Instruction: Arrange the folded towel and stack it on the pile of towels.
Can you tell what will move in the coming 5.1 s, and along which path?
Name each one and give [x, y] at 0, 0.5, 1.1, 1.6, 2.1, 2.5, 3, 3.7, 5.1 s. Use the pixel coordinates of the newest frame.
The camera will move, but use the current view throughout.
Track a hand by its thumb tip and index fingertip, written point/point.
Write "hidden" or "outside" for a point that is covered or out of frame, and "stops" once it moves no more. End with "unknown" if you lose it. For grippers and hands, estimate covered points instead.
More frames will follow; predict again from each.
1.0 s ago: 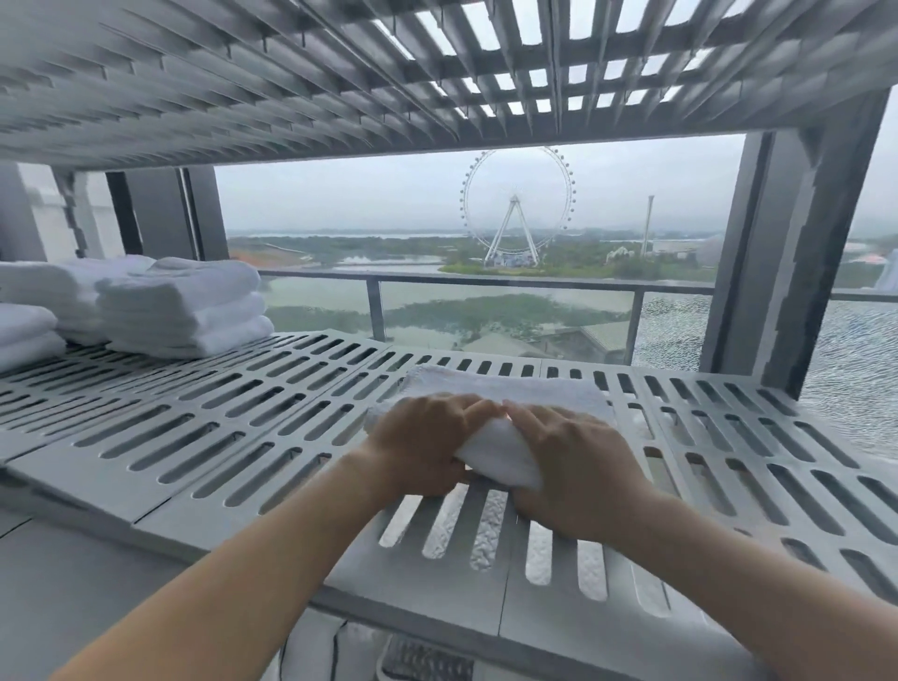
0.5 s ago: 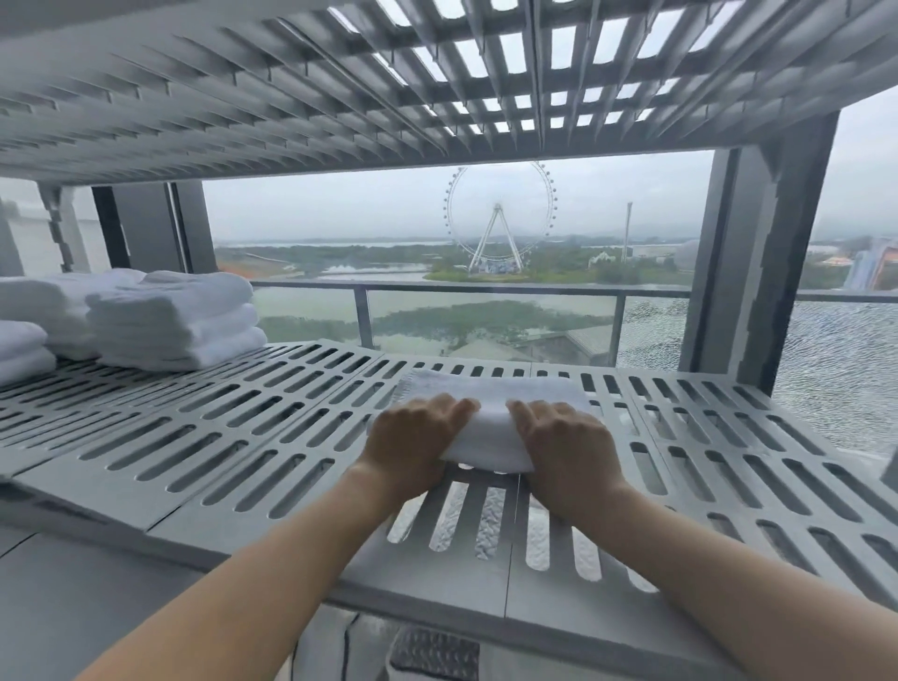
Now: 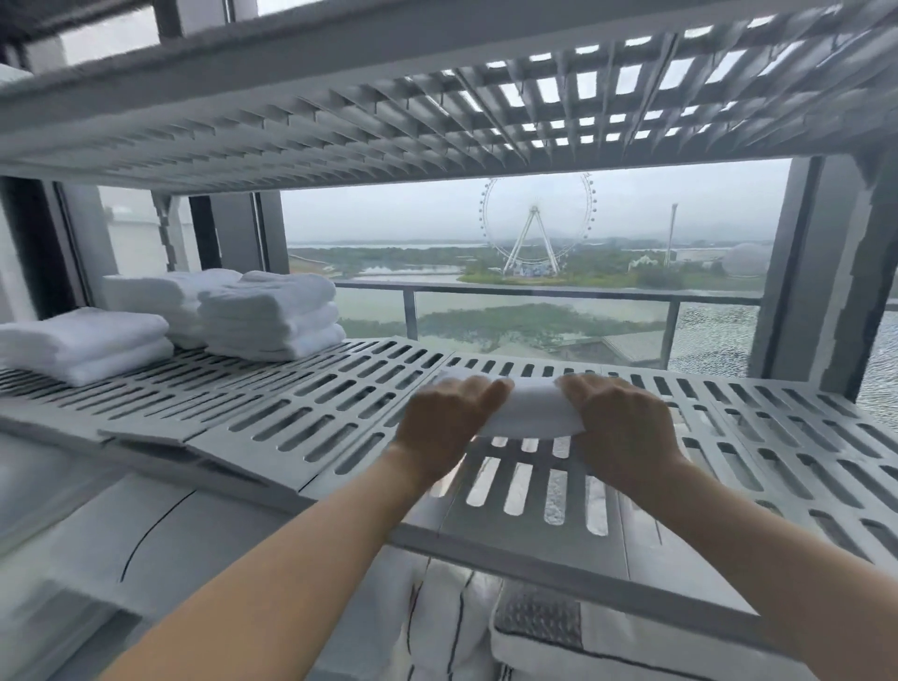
folded white towel: [530, 406] [308, 386] outside outside [26, 252] [72, 302] [52, 306] [38, 307] [39, 309]
left hand: [465, 433]/[493, 389] [211, 403]/[267, 356] outside outside outside [45, 329]/[50, 293] [15, 310]/[39, 282] outside/[19, 307] [16, 356]/[14, 299]
right hand: [584, 431]/[564, 392] [365, 394]/[346, 352] [45, 397]/[9, 357] [30, 309]/outside [69, 265]/[47, 239] [94, 341]/[88, 315] [73, 348]/[67, 314] [49, 340]/[51, 310] [78, 367]/[51, 301]

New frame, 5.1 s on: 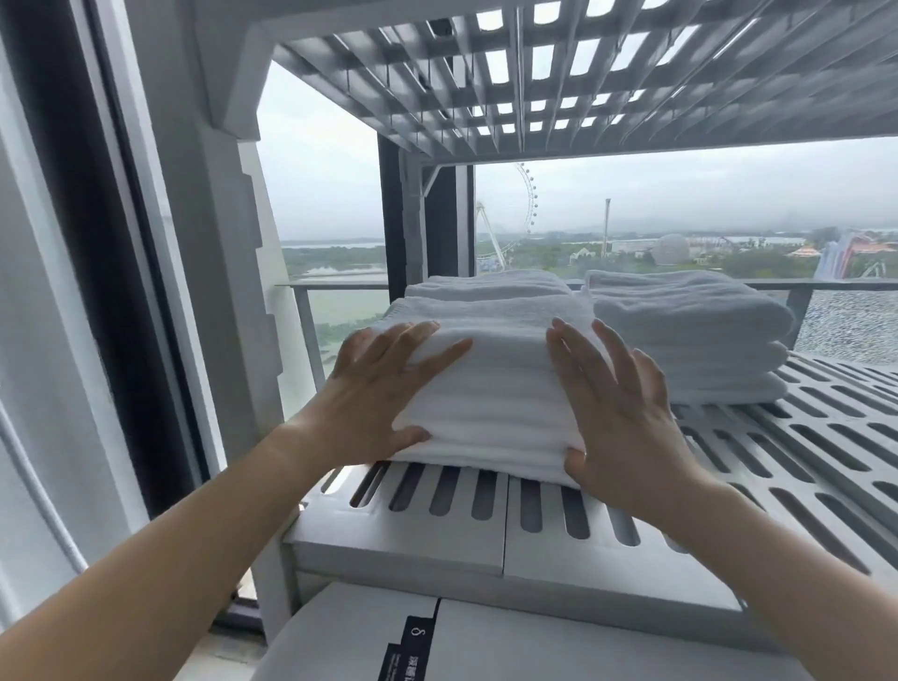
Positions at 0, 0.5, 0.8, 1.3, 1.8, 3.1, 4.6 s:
left hand: [422, 439]/[460, 335] [398, 435]/[470, 341] [410, 427]/[473, 345] [397, 403]/[447, 342] [403, 393]/[438, 349] [377, 428]/[443, 342] [491, 339]/[486, 314]
right hand: [588, 454]/[559, 335] [593, 454]/[562, 350] [596, 440]/[558, 342] [596, 417]/[552, 344] [566, 406]/[528, 352] [569, 467]/[525, 350] [493, 327]/[487, 313]

